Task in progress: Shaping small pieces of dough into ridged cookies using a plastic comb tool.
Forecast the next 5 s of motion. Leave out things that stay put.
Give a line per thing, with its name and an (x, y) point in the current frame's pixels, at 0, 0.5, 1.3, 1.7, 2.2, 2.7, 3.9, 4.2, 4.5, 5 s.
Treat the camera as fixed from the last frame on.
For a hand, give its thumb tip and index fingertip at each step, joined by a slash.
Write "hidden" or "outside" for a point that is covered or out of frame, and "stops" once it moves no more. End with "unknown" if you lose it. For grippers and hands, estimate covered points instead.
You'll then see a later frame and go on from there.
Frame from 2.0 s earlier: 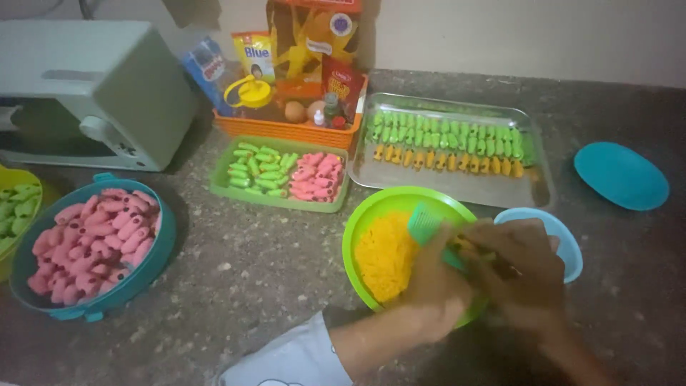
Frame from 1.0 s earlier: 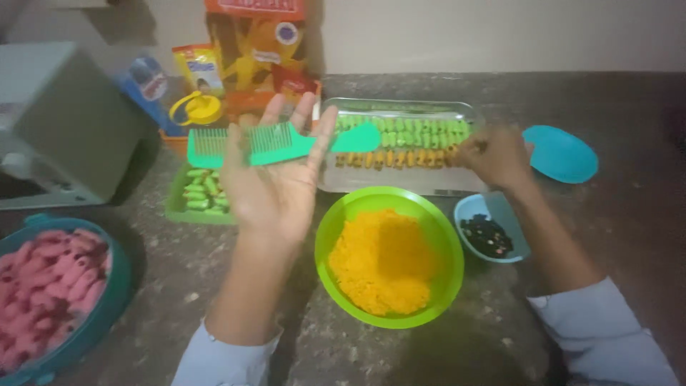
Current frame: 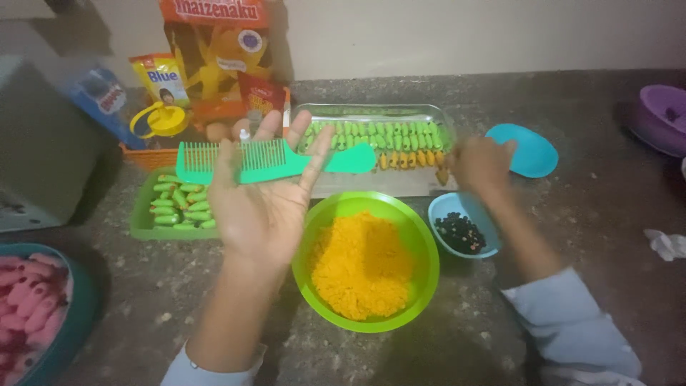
green plastic comb: (275, 160) (290, 163) (297, 167) (300, 169) (306, 170) (304, 170) (307, 169) (308, 171) (305, 170) (312, 173)
left hand: (227, 137)/(250, 136) (240, 138)/(263, 141) (247, 140)/(286, 127) (248, 138)/(297, 132) (252, 140)/(302, 130) (256, 145)/(301, 131) (261, 147)/(305, 134) (264, 146)/(304, 135) (257, 148)/(299, 137) (266, 150)/(307, 136)
right hand: (448, 164)/(455, 167) (376, 249)/(360, 231) (363, 262)/(354, 256) (371, 251)/(361, 245) (356, 267)/(348, 261) (363, 244)/(369, 248) (378, 239)/(372, 242) (385, 223)/(376, 228) (373, 240)/(369, 246) (360, 244)/(376, 236)

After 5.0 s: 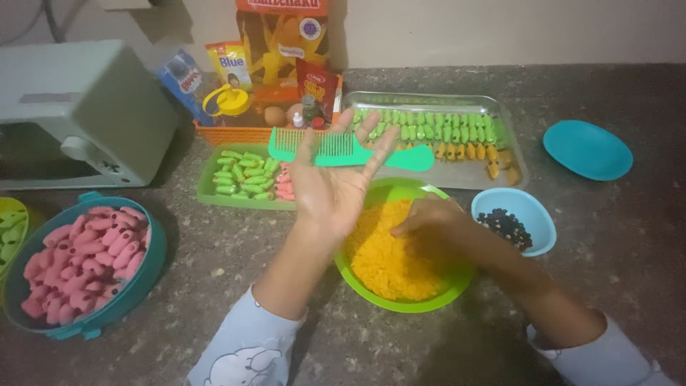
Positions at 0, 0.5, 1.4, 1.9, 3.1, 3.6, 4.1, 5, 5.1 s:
green plastic comb: (352, 151) (399, 185) (415, 206) (403, 198) (393, 185) (405, 184) (401, 181) (393, 178) (392, 178)
small orange dough piece: hidden (421, 212) hidden hidden hidden (397, 221) (395, 217) (391, 209) (386, 212)
left hand: (312, 127)/(350, 116) (363, 159)/(403, 148) (458, 198)/(445, 147) (396, 192)/(414, 132) (404, 168)/(429, 157) (366, 163)/(412, 153) (371, 153)/(422, 146) (363, 148)/(409, 147) (364, 151)/(423, 148)
right hand: (394, 229)/(411, 223) (418, 220)/(415, 205) (430, 184)/(407, 137) (458, 184)/(447, 147) (401, 165)/(410, 92) (421, 199)/(401, 157) (398, 225)/(388, 226) (399, 213)/(397, 209) (399, 214)/(394, 215)

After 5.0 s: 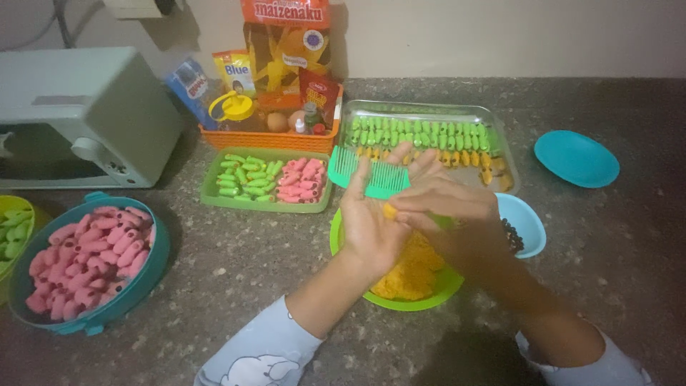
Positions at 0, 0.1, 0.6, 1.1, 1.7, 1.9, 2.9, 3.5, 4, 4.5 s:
green plastic comb: (392, 182) (391, 182) (393, 181) (393, 182) (396, 186) (397, 186) (386, 184) (375, 178) (347, 168) (417, 193)
small orange dough piece: (390, 211) (386, 213) (381, 217) (382, 221) (384, 224) (391, 218) hidden (386, 228) hidden hidden
left hand: (364, 153)/(408, 153) (365, 156)/(421, 154) (366, 158)/(417, 148) (367, 160)/(412, 147) (369, 159)/(411, 149) (371, 160)/(414, 151) (376, 165)/(422, 166) (363, 157)/(392, 146) (355, 151)/(389, 127) (371, 205)/(370, 146)
right hand: (398, 214)/(397, 211) (398, 215)/(393, 216) (394, 216)/(375, 208) (397, 221)/(391, 219) (386, 229)/(378, 214) (395, 221)/(385, 215) (391, 143)/(363, 103) (360, 168)/(375, 120) (396, 170)/(390, 117) (365, 176)/(390, 142)

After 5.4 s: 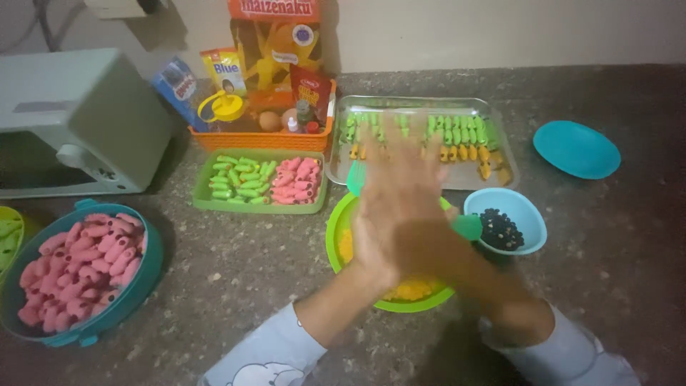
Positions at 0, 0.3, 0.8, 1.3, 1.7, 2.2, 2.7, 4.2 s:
green plastic comb: (358, 180) (382, 194) (364, 173) (411, 203) (404, 202) (387, 197) (384, 205) (403, 200)
small orange dough piece: hidden (396, 230) (396, 229) (397, 228) (393, 226) (384, 214) (392, 222) (393, 185)
left hand: (369, 173)/(396, 140) (372, 176)/(417, 175) (365, 185)/(383, 147) (373, 179)/(429, 203) (366, 172)/(413, 191) (364, 170)/(408, 183) (377, 177)/(409, 179) (380, 174)/(423, 174)
right hand: (376, 164)/(385, 106) (383, 155)/(387, 100) (436, 183)/(427, 118) (429, 159)/(399, 102) (390, 213)/(395, 191) (390, 219)/(395, 210) (386, 173)/(375, 146) (409, 150)/(404, 123)

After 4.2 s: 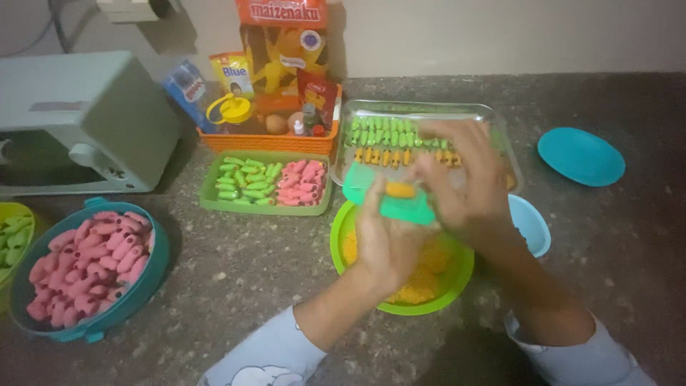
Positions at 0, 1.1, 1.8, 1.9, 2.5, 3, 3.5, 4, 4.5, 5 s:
green plastic comb: (409, 206) (390, 200) (415, 215) (417, 214) (419, 221) (420, 225) (427, 218) (424, 224) (425, 231) (422, 223)
small orange dough piece: (400, 191) hidden (410, 200) (413, 200) (422, 208) (429, 214) (419, 206) (424, 210) (432, 220) (419, 210)
left hand: (387, 180)/(429, 181) (405, 180)/(448, 182) (392, 184)/(437, 181) (392, 186)/(442, 187) (404, 185)/(454, 176) (416, 182)/(460, 185) (398, 184)/(454, 190) (407, 187)/(457, 182) (417, 191)/(449, 215) (408, 192)/(442, 197)
right hand: (416, 157)/(412, 130) (417, 166)/(388, 148) (447, 193)/(445, 171) (434, 213)/(439, 187) (432, 211)/(432, 204) (425, 221)/(427, 201) (428, 223)/(434, 200) (434, 215)/(434, 207) (427, 224)/(426, 207) (430, 236)/(426, 222)

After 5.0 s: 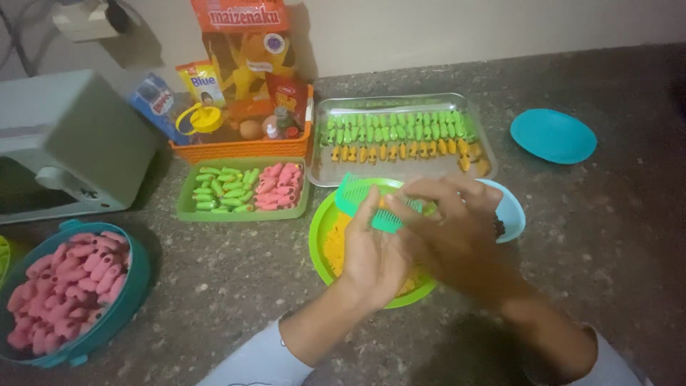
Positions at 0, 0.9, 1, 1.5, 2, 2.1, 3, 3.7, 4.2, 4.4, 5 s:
green plastic comb: (390, 216) (417, 230) (422, 233) (429, 248) (431, 250) (431, 251) (433, 256) (426, 245) stops
small orange dough piece: (386, 204) (400, 212) (407, 215) (415, 227) (419, 231) (420, 231) (423, 236) (414, 226) stops
left hand: (373, 187)/(408, 188) (385, 192)/(429, 201) (395, 191)/(420, 215) (403, 202)/(454, 217) (413, 210)/(455, 222) (415, 211)/(455, 223) (418, 219)/(449, 224) (403, 208)/(443, 219) (399, 204)/(440, 217) (399, 206)/(442, 217) (399, 207)/(429, 218)
right hand: (399, 229)/(394, 214) (481, 204)/(482, 206) (485, 207)/(488, 216) (481, 215)/(482, 222) (474, 218)/(480, 225) (488, 204)/(487, 212) (431, 227)/(430, 230) (480, 203)/(466, 201) (469, 218)/(476, 225) (472, 220)/(473, 225) (467, 196)/(470, 203)

